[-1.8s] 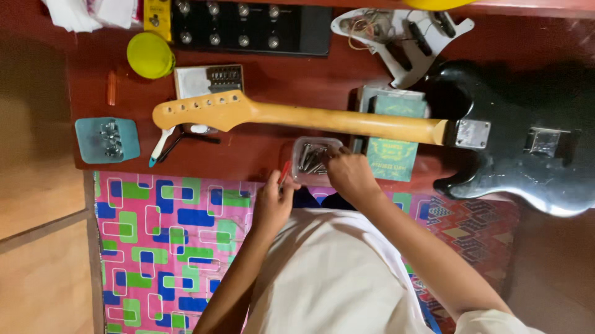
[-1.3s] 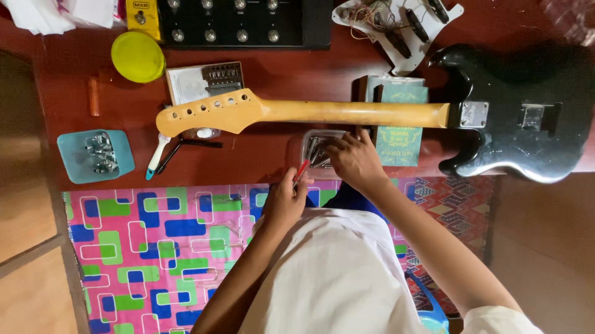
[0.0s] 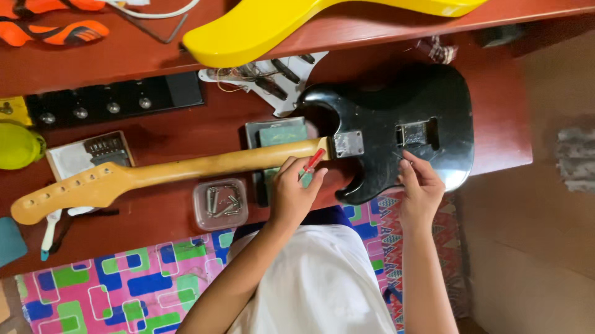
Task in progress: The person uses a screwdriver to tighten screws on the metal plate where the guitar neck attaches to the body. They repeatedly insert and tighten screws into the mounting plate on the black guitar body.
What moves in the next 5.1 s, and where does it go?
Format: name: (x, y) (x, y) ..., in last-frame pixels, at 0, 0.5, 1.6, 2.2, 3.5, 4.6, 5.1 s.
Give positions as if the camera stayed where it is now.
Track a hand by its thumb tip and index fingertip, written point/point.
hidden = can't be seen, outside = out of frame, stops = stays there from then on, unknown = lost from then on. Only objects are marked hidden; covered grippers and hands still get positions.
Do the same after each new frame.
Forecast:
short red-handled screwdriver: (313, 161) (327, 145) (358, 137) (459, 124) (430, 128) (429, 109) (429, 117)
long metal screw: (403, 152) (367, 123) (369, 130) stops
left hand: (324, 169)/(318, 163) (347, 149)/(329, 142) (352, 145)/(358, 131) (380, 135)/(377, 117) (368, 132)/(373, 126) stops
right hand: (400, 161)/(405, 153) (367, 124)/(365, 123) (387, 134)/(385, 117) (462, 114)/(443, 124) (424, 122)/(417, 128) (425, 112)/(430, 100) (428, 115)/(439, 114)

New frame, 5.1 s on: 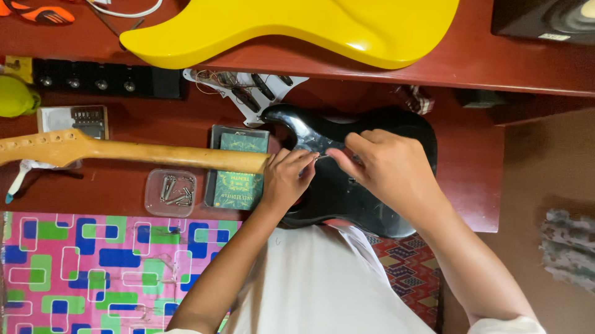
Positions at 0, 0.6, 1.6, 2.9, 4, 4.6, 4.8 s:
short red-handled screwdriver: (340, 153) (343, 150) (345, 144) (341, 141) (333, 146) (342, 144) (339, 138)
left hand: (313, 161)/(319, 157) (311, 166)/(314, 149) (351, 145)/(357, 130) (347, 144)/(350, 128) (339, 157)/(343, 150) (339, 152)/(343, 143) (335, 146)/(341, 142)
right hand: (338, 151)/(352, 153) (346, 155)/(341, 147) (342, 149)/(343, 146) (341, 148)/(355, 130) (335, 142)/(358, 150) (336, 137)/(361, 142) (344, 146)/(348, 133)

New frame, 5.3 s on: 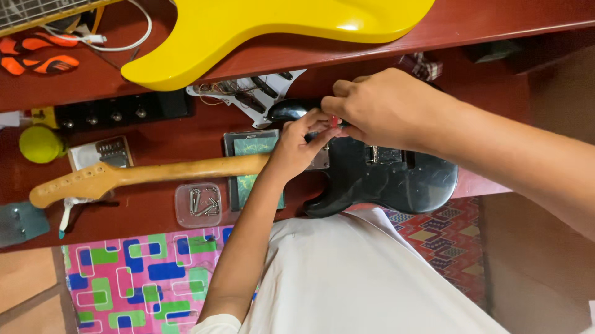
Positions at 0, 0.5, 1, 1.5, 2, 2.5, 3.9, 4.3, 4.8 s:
short red-handled screwdriver: (334, 122) (343, 131) (342, 133) (349, 137) (338, 135) (341, 136) (352, 108) hidden hidden
long red-handled screwdriver: hidden hidden hidden hidden hidden hidden (370, 70) (370, 70) (361, 78)
left hand: (339, 131)/(342, 126) (341, 137)/(343, 133) (341, 138)/(344, 134) (347, 139)/(352, 136) (337, 138)/(346, 136) (339, 146)/(346, 144) (333, 147)/(342, 142) (337, 145)/(346, 139) (290, 134)/(299, 120)
right hand: (347, 128)/(345, 109) (344, 129)/(364, 120) (354, 128)/(365, 121) (358, 138)/(356, 120) (346, 140)/(344, 129) (347, 143)/(344, 134) (357, 119)/(358, 114) (389, 86)/(380, 76) (373, 85)/(366, 79)

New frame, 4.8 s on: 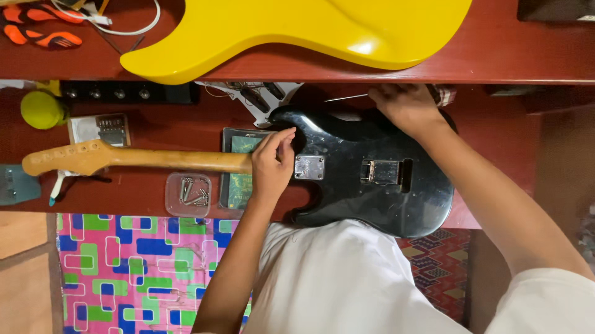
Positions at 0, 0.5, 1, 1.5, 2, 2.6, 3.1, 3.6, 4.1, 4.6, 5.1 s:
long red-handled screwdriver: (366, 95) (362, 139) (339, 149) (333, 154) (347, 159) (343, 155) (339, 153) (335, 150) (346, 146) (332, 140) (331, 148)
left hand: (286, 142)/(296, 130) (327, 152)/(335, 147) (319, 162)/(320, 158) (314, 160)/(321, 154) (349, 163)/(355, 150) (351, 162)/(353, 144) (343, 157)/(347, 149) (342, 154)/(341, 146) (343, 161)/(348, 143) (333, 147)/(335, 140) (334, 152)/(340, 152)
right hand: (377, 103)/(371, 96) (359, 143)/(358, 139) (343, 145)/(342, 146) (330, 154)/(332, 154) (337, 158)/(344, 163) (336, 153)/(350, 159) (358, 157)/(360, 162) (341, 150)/(358, 144) (353, 139)/(367, 147) (344, 138)/(354, 147) (341, 152)/(353, 145)

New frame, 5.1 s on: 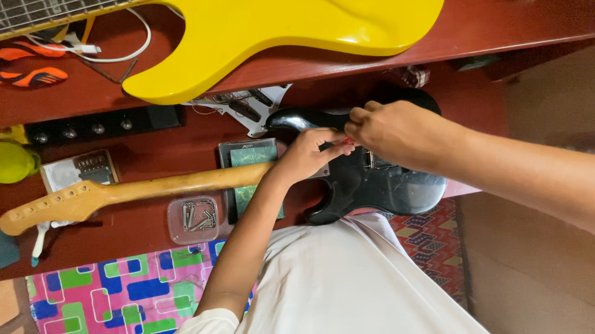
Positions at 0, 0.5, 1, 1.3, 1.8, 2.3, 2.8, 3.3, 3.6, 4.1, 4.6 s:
long red-handled screwdriver: (348, 141) (358, 142) (347, 139) (350, 142) (342, 137) (352, 146) (370, 126) (381, 149) (370, 158) (311, 189) (114, 239)
left hand: (350, 145)/(355, 144) (354, 152)/(352, 138) (354, 149)/(354, 137) (353, 144)/(356, 145) (347, 145)/(348, 139) (329, 172)/(318, 140) (316, 180)/(311, 154) (312, 183)/(309, 154) (312, 182)/(309, 153) (291, 205)/(271, 167) (119, 246)/(140, 240)
right hand: (358, 143)/(366, 135) (349, 143)/(379, 143) (361, 135)/(371, 140) (357, 140)/(373, 140) (353, 135)/(368, 138) (359, 139)/(379, 136) (388, 124)/(389, 128) (401, 151)/(386, 161) (387, 158)/(373, 168) (322, 200)/(312, 200) (194, 247)/(193, 239)

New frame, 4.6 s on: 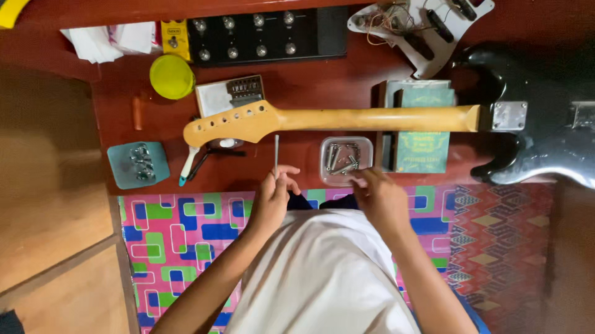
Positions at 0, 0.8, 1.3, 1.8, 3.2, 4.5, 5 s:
long red-handled screwdriver: (276, 169) (282, 189) (307, 176) (302, 176) (166, 181) (487, 126) (481, 123)
long metal screw: hidden hidden hidden hidden (223, 175) (512, 128) (512, 131)
left hand: (282, 176)/(298, 173) (282, 195)/(294, 196) (310, 183)/(319, 177) (309, 180)/(315, 172) (170, 189)/(182, 187) (495, 142)/(510, 100) (487, 143)/(502, 106)
right hand: (350, 190)/(350, 182) (333, 163)/(338, 154) (337, 169)/(344, 155) (350, 154)/(349, 143) (226, 176)/(229, 176) (513, 129)/(518, 122) (517, 134)/(518, 129)

